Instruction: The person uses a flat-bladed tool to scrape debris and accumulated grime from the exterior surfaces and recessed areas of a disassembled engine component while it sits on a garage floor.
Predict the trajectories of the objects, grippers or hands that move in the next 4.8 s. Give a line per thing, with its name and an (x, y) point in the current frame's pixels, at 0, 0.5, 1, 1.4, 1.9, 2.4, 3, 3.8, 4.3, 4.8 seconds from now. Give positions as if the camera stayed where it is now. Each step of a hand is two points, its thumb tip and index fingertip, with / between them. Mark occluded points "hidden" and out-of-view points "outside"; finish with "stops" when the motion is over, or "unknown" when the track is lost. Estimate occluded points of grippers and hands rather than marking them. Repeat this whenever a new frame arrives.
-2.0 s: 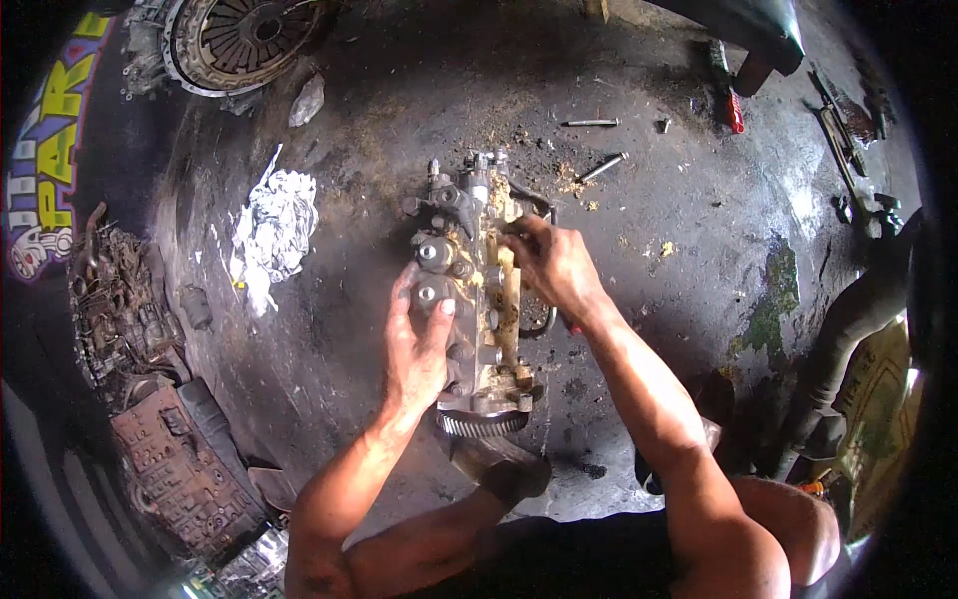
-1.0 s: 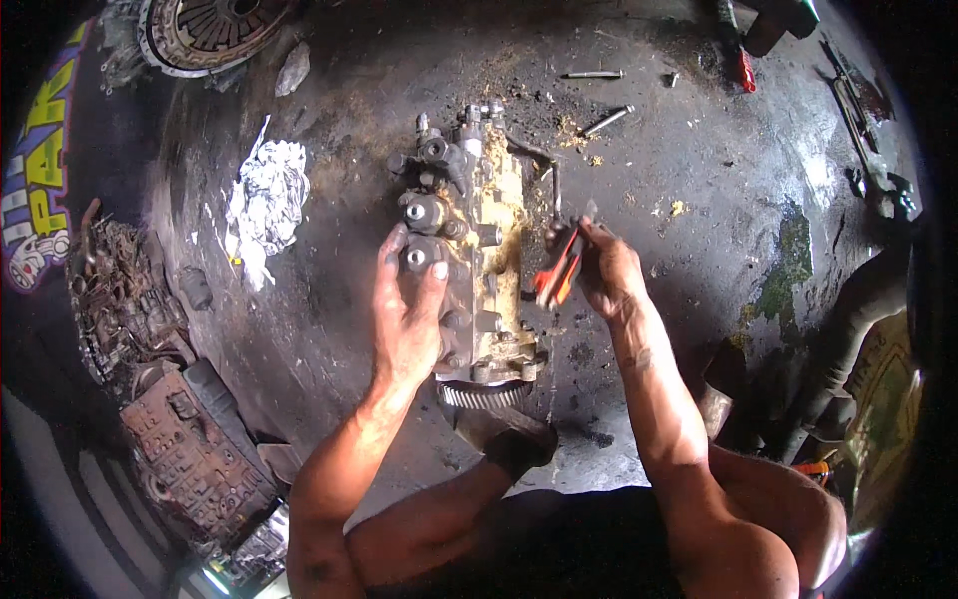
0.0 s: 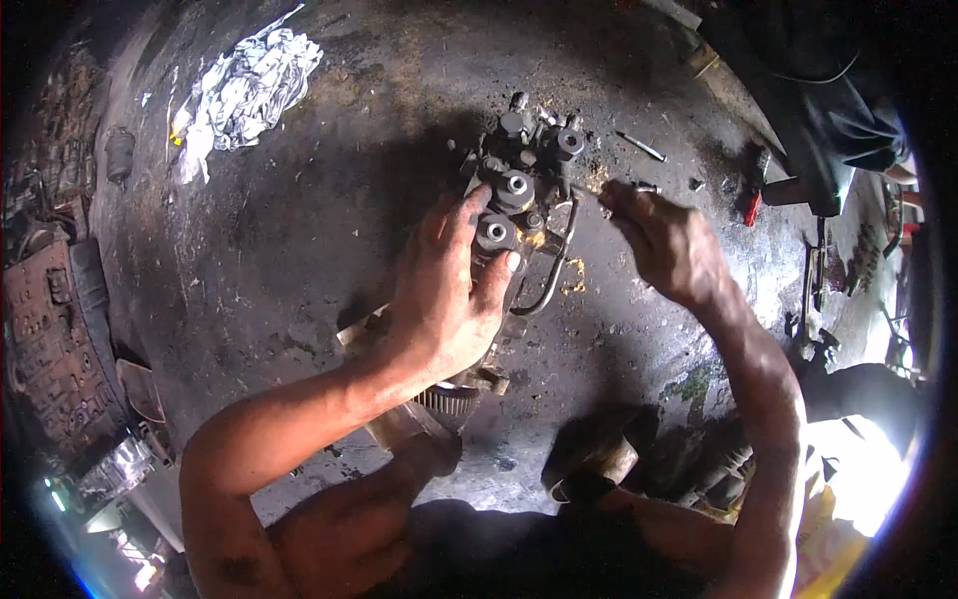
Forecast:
flat-bladed scraper with red handle: (620, 217) (617, 216) (611, 227) (609, 228) (620, 223) (610, 219) (600, 228) (595, 212) (592, 213) (612, 206)
left hand: (500, 250)/(486, 191) (499, 251)/(484, 192) (499, 252)/(483, 192) (506, 259)/(487, 190) (496, 252)/(481, 190) (492, 248)/(479, 189) (496, 251)/(483, 190) (486, 256)/(474, 195) (483, 255)/(467, 195) (479, 257)/(455, 196)
right hand: (619, 224)/(612, 192) (617, 233)/(609, 203) (610, 227)/(599, 189) (607, 236)/(597, 199) (612, 222)/(600, 194) (615, 224)/(605, 192) (608, 232)/(597, 196) (596, 216)/(585, 191) (592, 215)/(574, 190) (605, 217)/(585, 194)

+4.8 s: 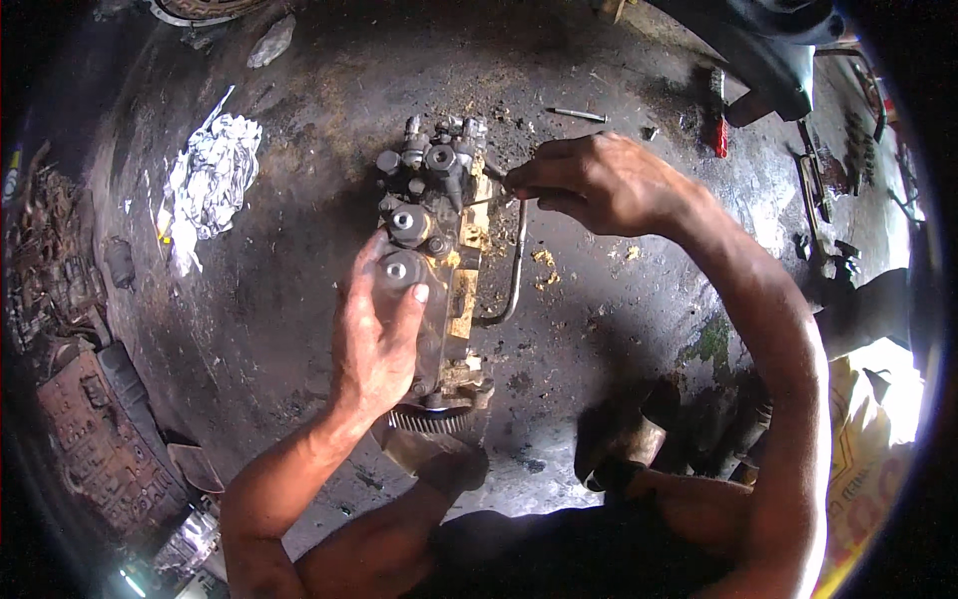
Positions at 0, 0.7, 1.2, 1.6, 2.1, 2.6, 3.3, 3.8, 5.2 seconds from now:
flat-bladed scraper with red handle: (539, 192) (541, 214) (528, 191) (532, 185) (546, 188) (532, 206) (492, 210) (498, 207) (512, 218)
right hand: (534, 205)/(509, 189) (534, 209)/(508, 195) (520, 198)/(498, 185) (515, 192)/(498, 180) (526, 186)/(508, 183) (528, 201)/(504, 190) (498, 195)/(474, 188) (514, 200)/(505, 195) (523, 212)/(507, 198)

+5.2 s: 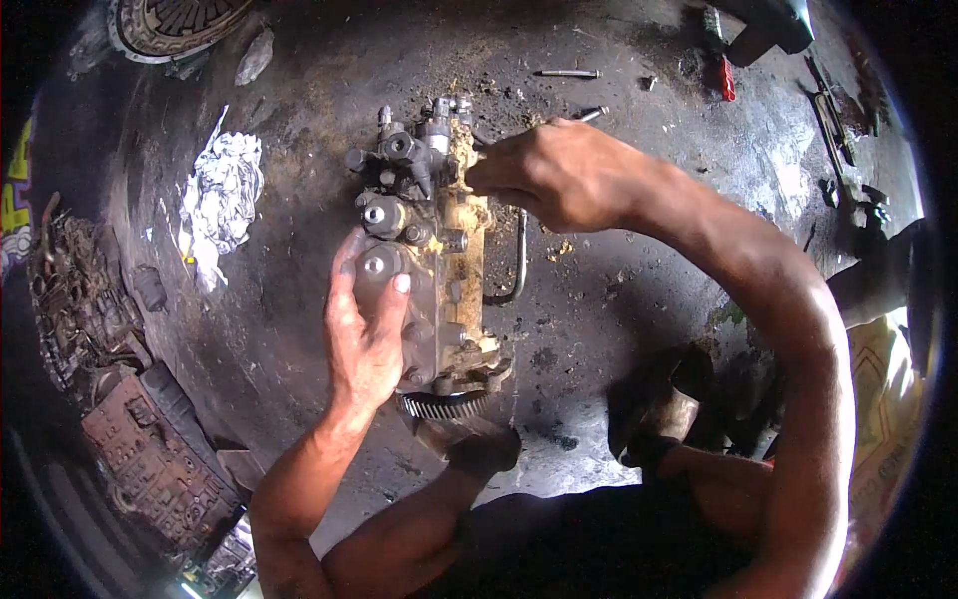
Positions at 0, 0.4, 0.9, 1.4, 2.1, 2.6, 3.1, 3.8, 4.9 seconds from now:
metal fuel injection pump with gear: (434, 261) (434, 261) (440, 262) (433, 269) (411, 252) stops
flat-bladed scraper with red handle: (506, 192) (524, 202) (526, 165) (611, 196) (548, 333) (485, 303) (521, 342) (546, 284) (529, 285)
left hand: (403, 273)/(368, 227) (404, 272)/(370, 225) (412, 268)/(380, 218) (420, 277)/(379, 219) (432, 329)/(391, 197) stops
right hand: (517, 184)/(500, 172) (517, 192)/(495, 178) (523, 170)/(503, 158) (603, 220)/(589, 196) (539, 329)/(540, 295) (503, 339)/(506, 294) (524, 340)/(534, 303) (546, 302)/(542, 270) (547, 287)/(531, 259)

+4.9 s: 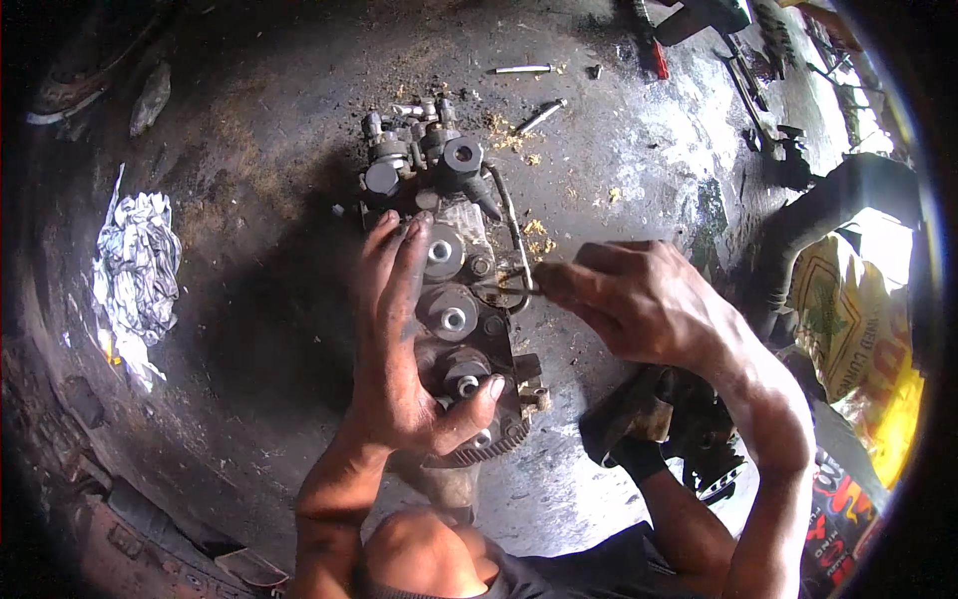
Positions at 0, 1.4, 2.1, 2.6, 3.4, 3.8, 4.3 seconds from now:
flat-bladed scraper with red handle: (566, 294) (594, 286) (557, 329) (593, 304) (599, 303) (567, 300) (598, 297)
left hand: (495, 372)/(416, 224) (490, 378)/(388, 224) (495, 375)/(385, 218) (514, 375)/(417, 214) (526, 371)/(428, 210) (518, 371)/(428, 209) (528, 371)/(438, 211)
right hand: (583, 291)/(563, 266) (586, 309)/(583, 270) (560, 338)/(558, 307) (593, 309)/(588, 264) (591, 280)/(573, 231) (569, 286)/(544, 255) (607, 296)/(587, 258)

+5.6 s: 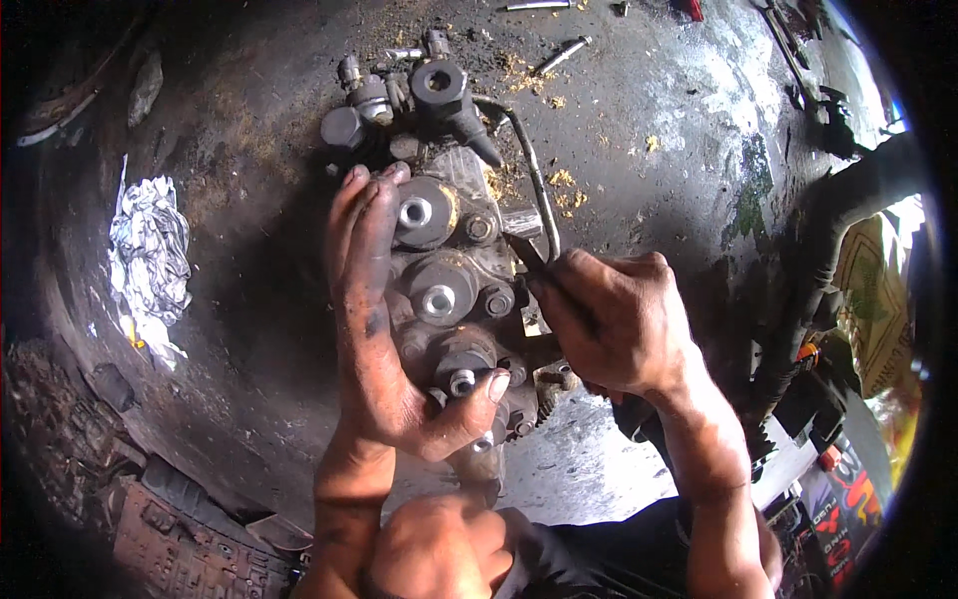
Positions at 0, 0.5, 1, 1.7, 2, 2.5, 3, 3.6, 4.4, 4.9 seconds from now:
flat-bladed scraper with red handle: (561, 299) (623, 299) (619, 267) (557, 250) (569, 233) (554, 252) (572, 268) (579, 286) (587, 287) (588, 298)
left hand: (515, 371)/(362, 189) (511, 356)/(375, 177) (506, 359)/(396, 180) (493, 343)/(369, 173) (484, 354)/(355, 179) (486, 357)/(342, 172) (485, 357)/(351, 175) (488, 341)/(364, 176) (493, 340)/(376, 174) (500, 338)/(384, 170)
right hand: (548, 293)/(559, 290) (590, 261)/(607, 271) (585, 253)/(594, 262) (538, 236)/(548, 231) (529, 229)/(541, 229) (526, 240)/(539, 241) (530, 244)/(544, 247) (545, 242)/(559, 253) (568, 233)/(569, 244) (557, 240)/(570, 259)

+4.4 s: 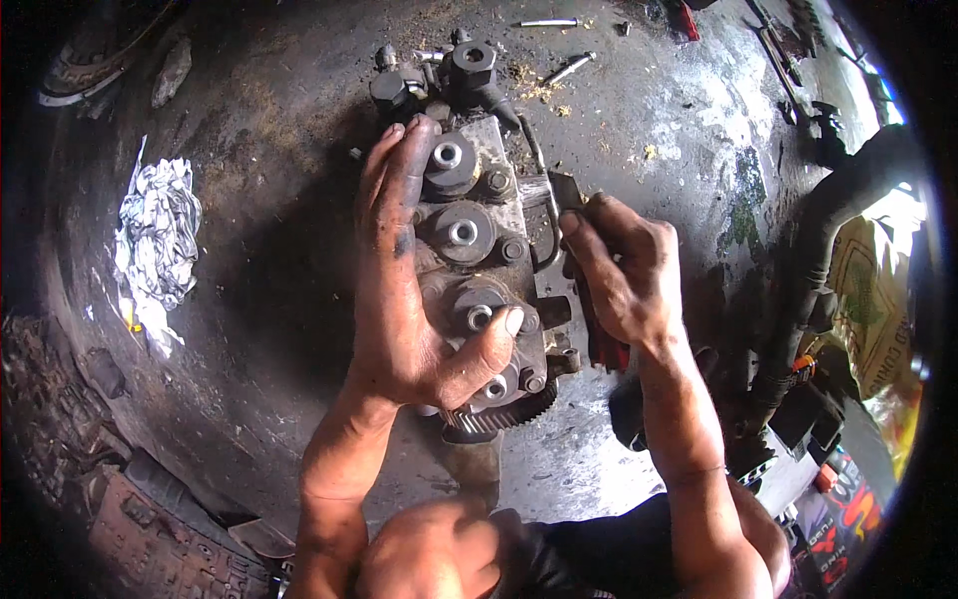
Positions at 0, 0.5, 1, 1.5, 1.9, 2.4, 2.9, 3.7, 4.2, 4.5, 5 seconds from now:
metal fuel injection pump with gear: (472, 237) (479, 235) (484, 239) (489, 235) (490, 237) (497, 236) (490, 237) (467, 248) (471, 264) stops
flat-bladed scraper with red handle: (593, 270) (594, 279) (618, 312) (617, 320) (616, 316) (617, 307) (608, 295) (586, 252) (616, 207) (683, 172) (560, 236)
left hand: (506, 305)/(411, 136) (513, 301)/(418, 134) (518, 305)/(428, 140) (535, 308)/(445, 130) (539, 314)/(454, 133) (539, 311)/(464, 130) (529, 314)/(437, 133) (454, 285)/(390, 129) (609, 234)/(528, 101) (694, 174)/(672, 135) (438, 228)/(416, 135)
right hand: (575, 216)/(576, 229) (565, 222)/(576, 244) (577, 213)/(587, 245) (573, 206)/(590, 244) (568, 193)/(592, 245) (570, 219)/(589, 252) (574, 235)/(581, 246) (583, 193)/(567, 207) (639, 165)/(583, 172) (694, 203)/(662, 175) (551, 221)/(554, 214)

